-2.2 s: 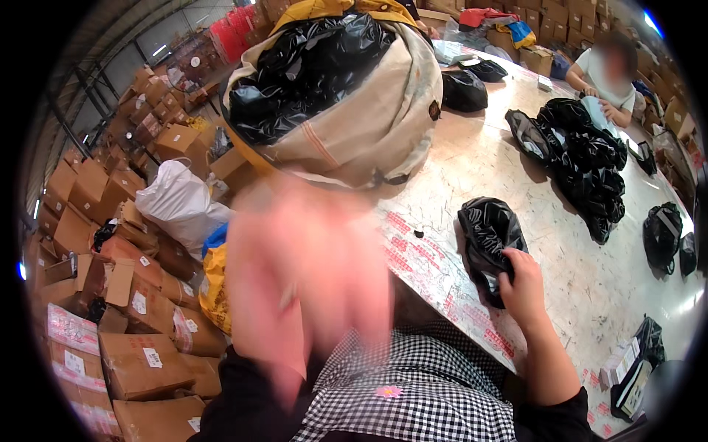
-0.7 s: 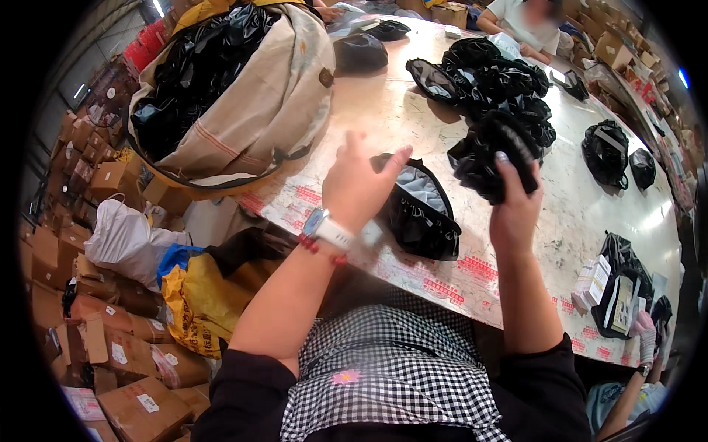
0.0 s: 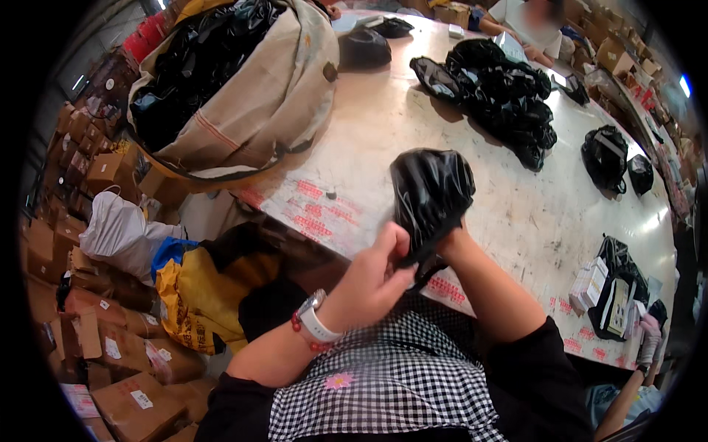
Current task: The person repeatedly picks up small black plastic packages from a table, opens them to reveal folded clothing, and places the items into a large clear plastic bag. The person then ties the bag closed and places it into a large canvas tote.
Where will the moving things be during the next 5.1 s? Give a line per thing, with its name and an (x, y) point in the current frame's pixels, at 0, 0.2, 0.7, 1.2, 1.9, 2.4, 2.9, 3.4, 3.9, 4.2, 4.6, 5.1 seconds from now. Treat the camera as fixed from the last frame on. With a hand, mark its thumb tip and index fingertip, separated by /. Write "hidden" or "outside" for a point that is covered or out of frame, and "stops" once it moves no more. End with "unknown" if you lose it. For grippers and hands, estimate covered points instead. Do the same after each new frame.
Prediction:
black cover with grey lining: (431, 199) (398, 232) (424, 240) (381, 2) (393, 35) stops
black cover with grey lining: (435, 77) (435, 77) (435, 77) (435, 77) (424, 217) (450, 192) (394, 255) (439, 191) (409, 249) (494, 161) (604, 151) (604, 151)
black cover with grey lining: hidden hidden hidden hidden hidden (362, 174) (424, 201) hidden hidden hidden hidden hidden
black cover with grey lining: hidden hidden hidden hidden hidden hidden hidden hidden hidden hidden (517, 115) (474, 33)
left hand: (409, 269)/(404, 253) (366, 208)/(363, 197) (375, 214)/(362, 211) (356, 207)/(347, 204) (156, 119)/(146, 98) (330, 121)/(319, 114) (390, 204)/(378, 188) (417, 246)/(407, 246) (380, 200)/(363, 196) (342, 182)/(333, 152) (304, 155)/(301, 145) (202, 99)/(191, 90)
right hand: (401, 213)/(400, 192) (384, 243)/(373, 212) (420, 214)/(417, 177) (419, 27)/(436, 23) (472, 197)/(467, 190) (433, 158)/(380, 148) (432, 197)/(430, 169) (414, 205)/(418, 177) (425, 215)/(438, 189) (553, 144)/(543, 151) (504, 116)/(510, 110) (513, 68)/(522, 54)

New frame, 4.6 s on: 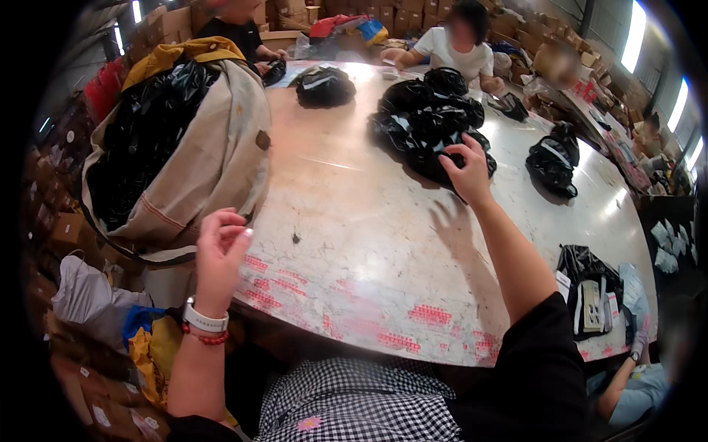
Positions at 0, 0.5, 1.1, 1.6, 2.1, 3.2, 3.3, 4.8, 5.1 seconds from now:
black cover with grey lining: (456, 155) (399, 85) (362, 259) (384, 289) (399, 262) (340, 266) (335, 266) (600, 225) (600, 225)
black cover with grey lining: hidden hidden (105, 181) (324, 239) hidden hidden hidden hidden hidden
black cover with grey lining: hidden hidden hidden hidden hidden hidden hidden (436, 95) (369, 277)
left hand: (246, 232)/(242, 223) (148, 177)/(137, 167) (113, 191)/(107, 185) (342, 296)/(324, 251) (108, 158)/(99, 152) (296, 264)/(285, 264) (289, 261)/(282, 261) (305, 285)/(301, 283) (340, 279)/(314, 252)
right hand: (443, 158)/(448, 151) (443, 114)/(451, 96) (409, 229)/(408, 211) (371, 282)/(357, 255) (433, 266)/(419, 254) (337, 281)/(347, 267) (336, 285)/(353, 272) (452, 98)/(451, 100) (380, 223)/(374, 230)

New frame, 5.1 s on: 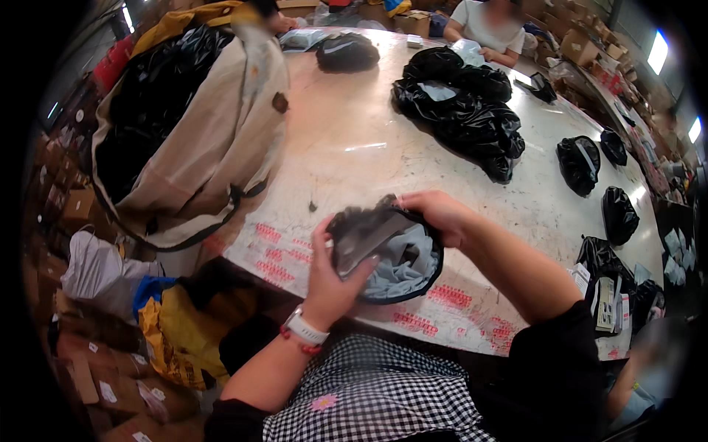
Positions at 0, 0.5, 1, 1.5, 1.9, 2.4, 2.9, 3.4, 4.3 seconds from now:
black cover with grey lining: (385, 252) (386, 255) (381, 233) (399, 224) (393, 244) (372, 269) (319, 14) (336, 44) (336, 44)
black cover with grey lining: hidden hidden (297, 118) (385, 272) hidden hidden hidden hidden hidden
black cover with grey lining: hidden hidden hidden hidden hidden hidden (416, 99) (442, 111) (463, 196)
black cover with grey lining: hidden hidden hidden hidden hidden hidden hidden (105, 139) (400, 262)
left hand: (354, 254)/(327, 224) (222, 150)/(200, 130) (233, 157)/(236, 136) (357, 224)/(354, 204) (372, 255)/(367, 244) (331, 250)/(323, 229) (142, 164)/(132, 151) (101, 162)/(100, 155) (366, 234)/(348, 226)
right hand: (399, 194)/(392, 201) (385, 283)/(376, 238) (411, 241)/(428, 171) (398, 276)/(381, 247) (381, 260)/(388, 229) (359, 247)/(356, 228) (409, 106)/(420, 83) (455, 136)/(457, 130) (419, 272)/(411, 228)

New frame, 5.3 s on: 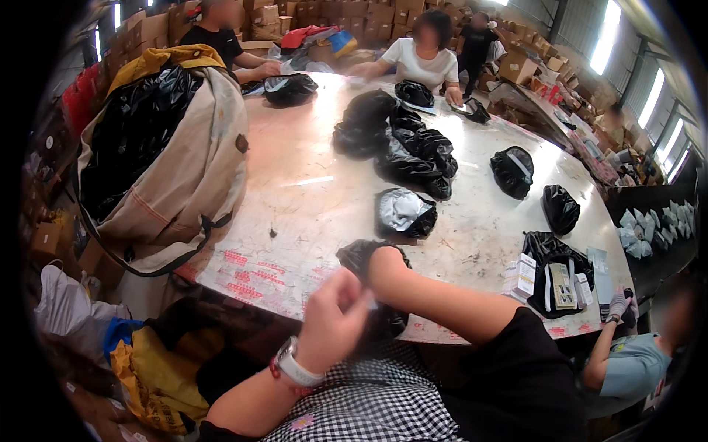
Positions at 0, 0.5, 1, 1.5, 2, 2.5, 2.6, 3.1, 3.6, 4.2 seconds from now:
black cover with grey lining: (406, 213) (406, 213) (406, 213) (406, 213) (375, 255) (341, 271) (358, 268) (350, 259) (331, 284) (515, 152)
black cover with grey lining: (374, 282) (340, 317) (285, 102) (290, 117) stops
black cover with grey lining: hidden hidden hidden (311, 229) (381, 295) (348, 301) hidden hidden hidden hidden
left hand: (365, 295)/(349, 298) (303, 280)/(292, 269) (140, 192)/(135, 182) (314, 255)/(311, 218) (333, 269)/(321, 253) (314, 263)/(318, 258) (327, 279)/(327, 274) (355, 310)/(347, 297) (293, 272)/(284, 264) (158, 192)/(153, 190)
right hand: (369, 277)/(374, 276) (335, 299)/(325, 279) (331, 138)/(335, 138) (321, 242)/(324, 192) (386, 307)/(378, 284) (351, 305)/(342, 284) (343, 312)/(334, 290) (346, 254)/(331, 252) (340, 260)/(345, 227) (522, 189)/(517, 184)

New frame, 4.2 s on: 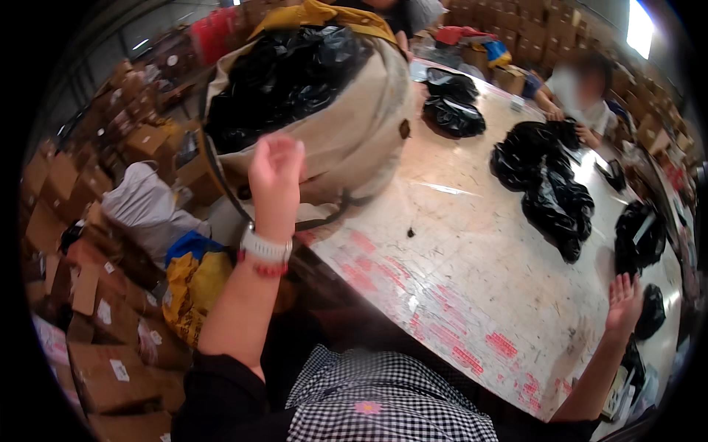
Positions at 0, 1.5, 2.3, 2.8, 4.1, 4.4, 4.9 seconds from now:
black cover with grey lining: (639, 235) (626, 249) stops
black cover with grey lining: hidden (410, 274) (398, 280) (414, 282) (505, 266) (505, 265) (454, 292)
black cover with grey lining: hidden hidden (432, 267) (506, 244) hidden hidden hidden
left hand: (302, 147)/(297, 142) (393, 267)/(386, 248) (375, 281)/(380, 242) (370, 295)/(389, 286) (481, 284)/(479, 279) (487, 327)/(484, 322) (426, 279)/(431, 272)
right hand: (632, 276)/(629, 268) (455, 251)/(460, 233) (442, 288)/(442, 255) (512, 255)/(523, 234) (476, 301)/(471, 289) (496, 251)/(490, 239) (475, 305)/(497, 273)

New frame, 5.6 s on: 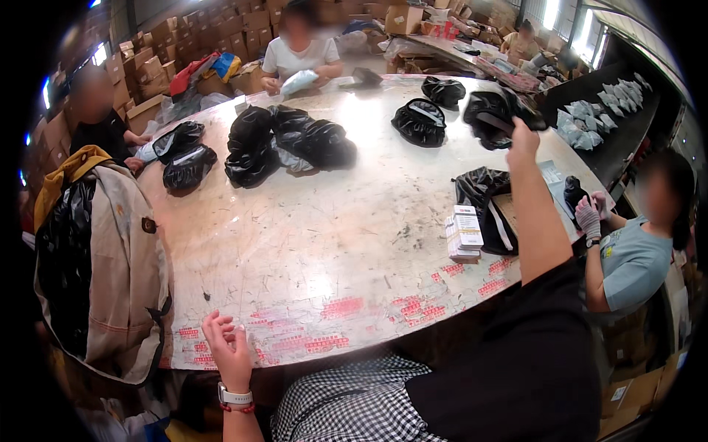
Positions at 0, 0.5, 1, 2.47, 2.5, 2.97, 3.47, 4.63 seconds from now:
black cover with grey lining: (419, 123) (419, 123) (422, 129) (412, 150) stops
black cover with grey lining: (496, 116) (487, 147) (487, 147) (487, 147) (487, 147) (487, 147) hidden hidden
black cover with grey lining: hidden hidden hidden (238, 334) (235, 329) (211, 332) (262, 328) (264, 330)
left hand: (234, 339)/(225, 331) (243, 345)/(238, 342) (247, 352)/(242, 349) (214, 353)/(203, 343) (214, 355)/(208, 351) (190, 373)/(167, 350) (221, 384)/(208, 373) (97, 354)/(93, 349)
right hand: (489, 114)/(490, 118) (350, 146)/(352, 134) (412, 146)/(421, 138) (269, 313)/(264, 307) (264, 305)/(258, 298) (267, 297)/(244, 280) (273, 339)/(238, 312) (266, 350)/(241, 318)

